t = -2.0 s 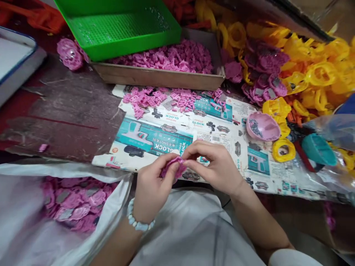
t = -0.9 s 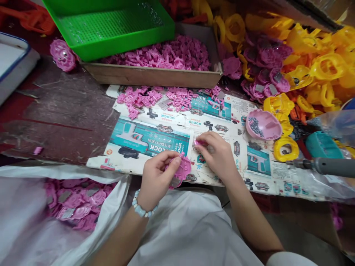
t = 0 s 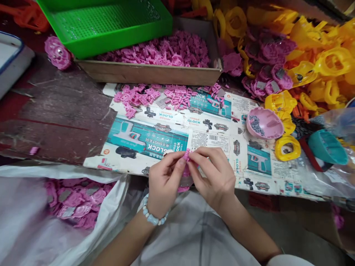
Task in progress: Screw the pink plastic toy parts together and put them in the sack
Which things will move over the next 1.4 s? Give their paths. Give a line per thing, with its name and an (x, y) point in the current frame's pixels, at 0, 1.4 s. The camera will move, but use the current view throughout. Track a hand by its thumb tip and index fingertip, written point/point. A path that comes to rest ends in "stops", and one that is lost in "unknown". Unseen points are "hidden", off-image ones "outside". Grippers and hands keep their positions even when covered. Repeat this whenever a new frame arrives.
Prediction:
pink plastic toy shell: (185, 174) (204, 160)
left hand: (185, 159)/(188, 156) (255, 128)/(258, 129)
right hand: (193, 162)/(187, 158) outside

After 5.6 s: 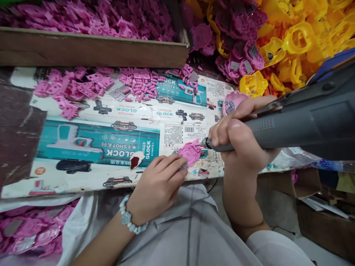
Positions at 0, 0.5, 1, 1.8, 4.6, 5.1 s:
pink plastic toy shell: (189, 154) (192, 154) (197, 156) (197, 156) hidden hidden
gray electric screwdriver: hidden (338, 148) outside outside (332, 153) (332, 153)
left hand: (180, 176)/(189, 173) (182, 174)/(189, 171) (238, 111)/(237, 114) (211, 180)/(216, 181) (187, 192)/(191, 190) (88, 140)/(127, 136)

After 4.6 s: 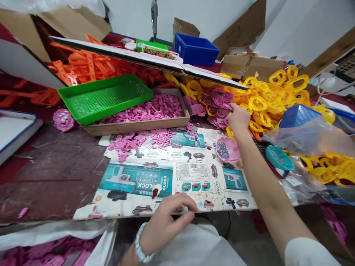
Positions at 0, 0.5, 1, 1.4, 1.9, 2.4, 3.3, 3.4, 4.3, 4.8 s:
pink plastic toy shell: hidden (151, 186) (145, 182) (171, 194) (166, 193) (162, 194) (137, 215) (147, 211) (183, 197) (185, 202)
small pink plastic clip: hidden hidden hidden hidden hidden hidden hidden hidden (196, 178) (184, 187)
left hand: (193, 210)/(197, 211) (139, 175)/(154, 172) (142, 180)/(142, 175) (173, 195)/(173, 181) (164, 192)/(170, 181) (163, 194)/(168, 189) (133, 202)/(135, 202) (144, 198)/(146, 199) (179, 186)/(180, 182) (180, 190)/(183, 185)

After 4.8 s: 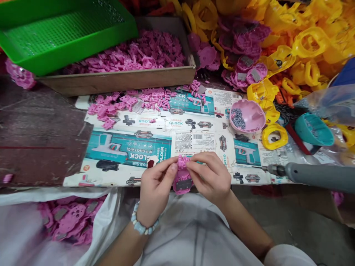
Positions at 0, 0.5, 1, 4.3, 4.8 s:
pink plastic toy shell: (183, 178) (186, 181) (181, 186) (204, 151) (206, 152)
small pink plastic clip: (183, 161) (187, 179) (184, 193) hidden hidden
left hand: (177, 165)/(182, 159) (179, 185)/(192, 177) (175, 198)/(195, 187) (201, 172)/(206, 169) (201, 175)/(203, 174)
right hand: (191, 166)/(185, 166) (194, 182)/(189, 177) (195, 194)/(189, 199) unknown

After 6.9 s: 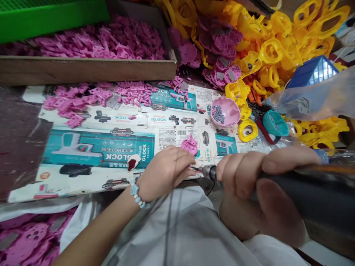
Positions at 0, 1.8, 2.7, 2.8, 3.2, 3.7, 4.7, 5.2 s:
pink plastic toy shell: hidden (226, 71) (134, 152) (133, 156) (128, 159) (123, 169) (133, 153) (134, 160)
gray electric screwdriver: (297, 188) hidden (310, 185) stops
small pink plastic clip: hidden hidden hidden hidden hidden hidden (115, 148) (111, 161)
left hand: (197, 170)/(194, 165) (128, 212)/(136, 191) (111, 151)/(126, 152) (112, 153)/(126, 154) (110, 157)/(122, 152) (101, 170)/(109, 172) (109, 157)/(112, 147) (109, 168)/(103, 163)
right hand: (259, 175)/(279, 169) (229, 74)/(231, 65) (125, 120)/(121, 123) (117, 130)/(115, 132) (115, 152)/(119, 152) (95, 166)/(104, 166) (119, 154)/(118, 153) (118, 163)/(109, 157)

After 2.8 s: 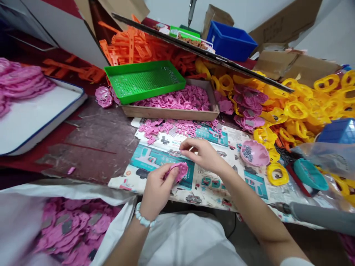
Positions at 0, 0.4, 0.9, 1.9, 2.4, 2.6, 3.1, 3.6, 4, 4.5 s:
pink plastic toy shell: (178, 172) (177, 174) (173, 181) (183, 170) (184, 176) (183, 184) (208, 188) (207, 180) stops
gray electric screwdriver: (325, 217) (325, 217) (325, 217) (325, 217) (325, 217) (325, 217) (325, 217) outside outside (304, 198)
small pink plastic clip: hidden hidden hidden (185, 165) (185, 173) (184, 180) hidden hidden hidden hidden
left hand: (178, 167)/(181, 170) (178, 169)/(181, 168) (172, 177)/(174, 180) (180, 169)/(180, 163) (180, 177)/(182, 173) (180, 183)/(184, 180) (241, 158)/(245, 160) (251, 156)/(249, 155) (236, 175)/(234, 178) (223, 193)/(224, 196)
right hand: (182, 152)/(180, 154) (184, 167)/(185, 168) (174, 174)/(176, 175) (187, 170)/(190, 169) (188, 175)/(187, 170) (186, 182)/(185, 180) (226, 172)/(226, 171) outside (313, 192)/(325, 188) (286, 201)/(296, 194)

